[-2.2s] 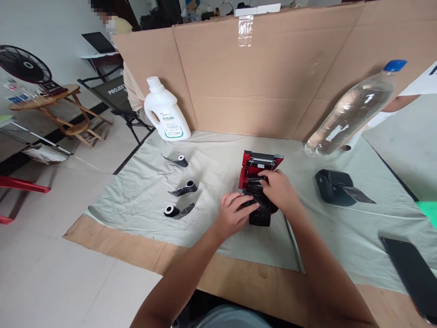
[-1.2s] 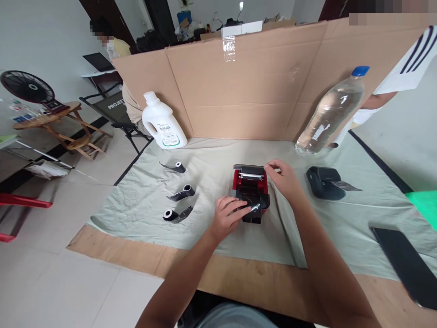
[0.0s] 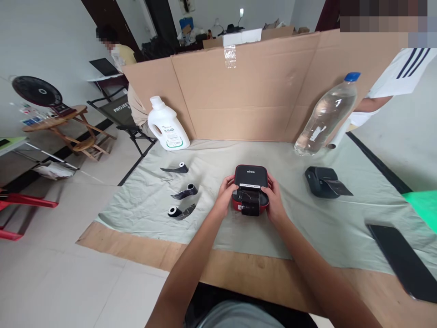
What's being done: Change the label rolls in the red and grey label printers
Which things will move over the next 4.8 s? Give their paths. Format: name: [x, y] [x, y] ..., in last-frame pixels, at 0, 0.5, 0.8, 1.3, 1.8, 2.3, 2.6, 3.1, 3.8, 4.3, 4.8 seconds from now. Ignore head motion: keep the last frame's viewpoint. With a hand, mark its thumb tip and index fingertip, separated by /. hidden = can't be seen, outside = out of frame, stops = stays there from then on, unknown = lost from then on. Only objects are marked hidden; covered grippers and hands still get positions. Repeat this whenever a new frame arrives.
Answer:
red and black label printer: [251, 188] [251, 187] [251, 188] [227, 167] [157, 162] [147, 185] [153, 176] [155, 180] [158, 179] [155, 168] [167, 166]
black label roll: [182, 168] [182, 168] [182, 168] [182, 168] [182, 168] [182, 168] [182, 168] [181, 167] [205, 165] [218, 168] [218, 168]
left hand: [238, 187]/[236, 177] [238, 186]/[237, 176] [239, 188]/[237, 179] [211, 171]/[213, 158] [136, 169]/[139, 156] [127, 191]/[130, 180] [135, 181]/[136, 172] [134, 182]/[138, 173] [136, 179]/[141, 171] [137, 171]/[141, 161] [148, 166]/[153, 159]
right hand: [262, 187]/[264, 174] [263, 187]/[270, 173] [266, 190]/[265, 177] [232, 179]/[241, 158] [157, 187]/[174, 150] [141, 206]/[156, 175] [149, 194]/[162, 167] [180, 171]/[175, 162] [197, 169]/[200, 158] [151, 187]/[169, 155] [170, 175]/[182, 152]

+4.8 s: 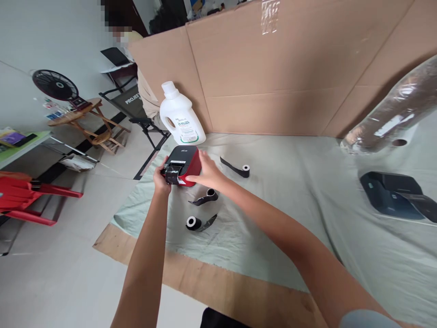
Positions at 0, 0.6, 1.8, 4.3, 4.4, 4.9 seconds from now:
grey label printer: [392, 194] [392, 194] [392, 194] [381, 198] [359, 204] [308, 222]
black label roll: [244, 170] [256, 179] [312, 224] [224, 208] [238, 198] [238, 198]
left hand: [163, 165]/[167, 156] [169, 199]/[164, 193] [170, 221]/[159, 211] [263, 201]/[256, 187] [281, 211]/[278, 198] [278, 230]/[292, 212]
right hand: [188, 178]/[201, 149] [253, 182]/[254, 174] [303, 226]/[305, 215] [362, 212]/[390, 206] [347, 220]/[371, 212] [293, 236]/[324, 228]

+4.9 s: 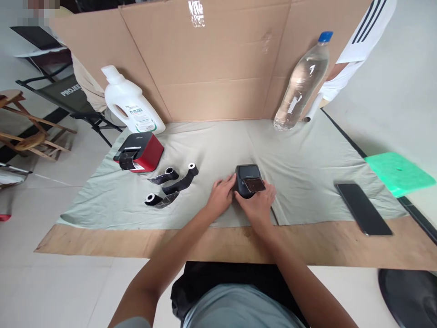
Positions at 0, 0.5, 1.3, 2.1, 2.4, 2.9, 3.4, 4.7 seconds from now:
black label roll: [192, 169] [192, 169] [192, 169] [192, 169] [192, 169] [192, 169] [191, 173] [248, 173]
black label roll: hidden hidden [250, 181] [250, 176] [233, 150] [173, 159] stops
left hand: [229, 191]/[238, 175] [227, 191]/[239, 178] [233, 181]/[236, 162] [248, 175]/[250, 174] [225, 152]/[226, 137] [174, 161]/[167, 157] [192, 163]/[189, 157] [255, 200]/[255, 192]
right hand: [238, 192]/[257, 181] [239, 194]/[257, 184] [238, 193]/[257, 184] [238, 193]/[258, 183] [238, 193]/[259, 182] [238, 191]/[258, 182] [237, 191]/[258, 181] [253, 166]/[245, 165]

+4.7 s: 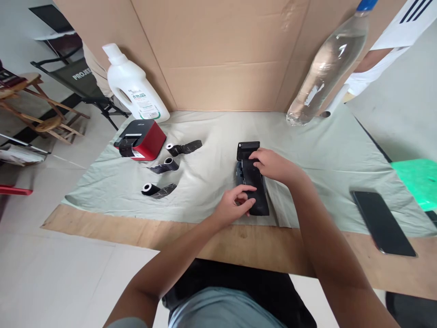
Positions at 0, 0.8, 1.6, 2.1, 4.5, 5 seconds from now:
red and black label printer: [141, 140] [141, 140] [141, 140] [141, 140] [209, 119] [243, 151]
grey label printer: [249, 169] [249, 169] [248, 177] [248, 178] [305, 145] [305, 145]
left hand: [255, 200]/[256, 192] [256, 208]/[256, 206] [254, 208]/[257, 206] [255, 210]/[259, 207] [174, 111]/[188, 115] [222, 151]/[229, 145]
right hand: [257, 163]/[248, 161] [256, 148]/[252, 141] [250, 170]/[249, 162] [239, 175]/[249, 164] [193, 129]/[211, 103] unknown

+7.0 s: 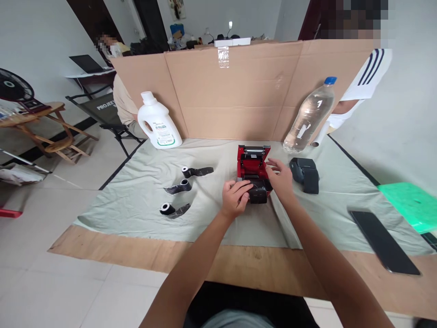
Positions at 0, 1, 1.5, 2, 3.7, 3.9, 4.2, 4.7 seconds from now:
black label roll: [167, 210] [167, 210] [167, 210] [167, 210] [229, 179] [256, 179] [252, 172] [251, 179]
black label roll: [255, 183] [259, 171] [175, 176] [173, 196] stops
left hand: [247, 192]/[254, 186] [229, 183]/[231, 175] [230, 179]/[231, 174] [230, 179]/[232, 175] [232, 180]/[226, 172] [246, 189]/[239, 174] [256, 195]/[260, 190] [251, 191]/[256, 187]
right hand: [264, 165]/[263, 158] [258, 159]/[259, 165] [173, 179]/[176, 177] [175, 200]/[175, 197] [239, 180]/[227, 169] [263, 176]/[254, 166] [261, 171]/[252, 165] [261, 173]/[252, 172]

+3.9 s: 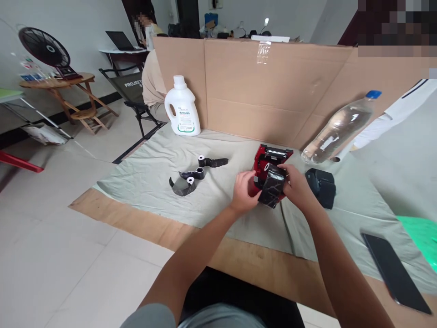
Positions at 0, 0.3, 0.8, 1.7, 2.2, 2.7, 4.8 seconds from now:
red and black label printer: [269, 171] [269, 171] [269, 171] [272, 178] [272, 179] [271, 180] [168, 145]
left hand: [263, 188]/[257, 173] [271, 197]/[275, 192] [265, 192]/[271, 189] [271, 204]/[278, 205] [270, 207]/[277, 206] [257, 173]/[255, 166] [147, 144]/[158, 144]
right hand: [281, 179]/[274, 168] [279, 174]/[270, 167] [278, 177]/[268, 174] [283, 164]/[279, 164] [277, 177]/[276, 164] [278, 176]/[278, 160] [179, 140]/[186, 135]

